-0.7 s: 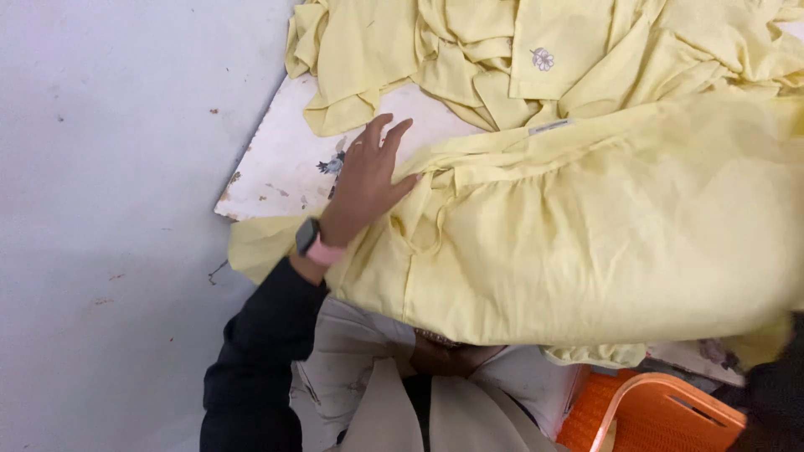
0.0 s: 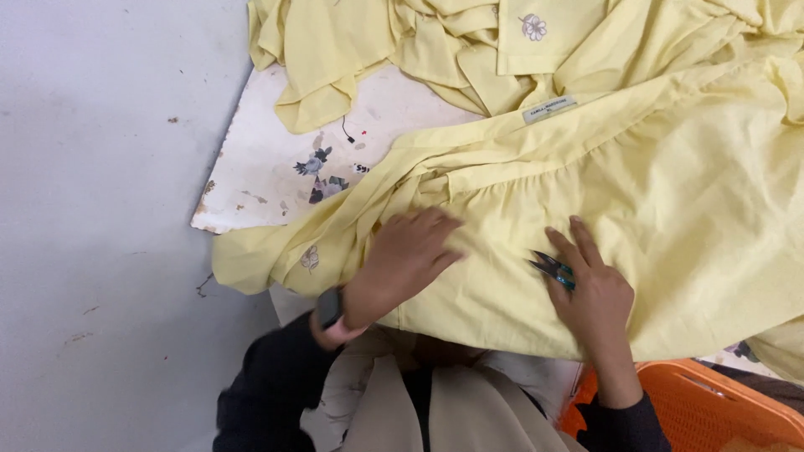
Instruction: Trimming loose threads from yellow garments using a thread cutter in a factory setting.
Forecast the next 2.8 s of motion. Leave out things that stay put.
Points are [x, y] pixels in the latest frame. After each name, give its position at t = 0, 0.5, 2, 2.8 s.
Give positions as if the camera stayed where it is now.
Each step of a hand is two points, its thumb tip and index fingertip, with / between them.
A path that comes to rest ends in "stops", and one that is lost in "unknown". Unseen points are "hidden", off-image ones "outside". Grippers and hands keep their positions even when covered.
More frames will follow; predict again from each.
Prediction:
yellow shirt with neck label: [572, 220] [578, 217] [538, 227] [528, 235]
teal thread cutter: [554, 270] [557, 274] [448, 271] [429, 279]
left hand: [461, 254]/[458, 225] [507, 174]/[507, 177] [402, 269]/[391, 265] [389, 259]/[376, 259]
right hand: [540, 271]/[546, 235] [541, 273]/[550, 239] [421, 274]/[427, 250] [409, 279]/[432, 268]

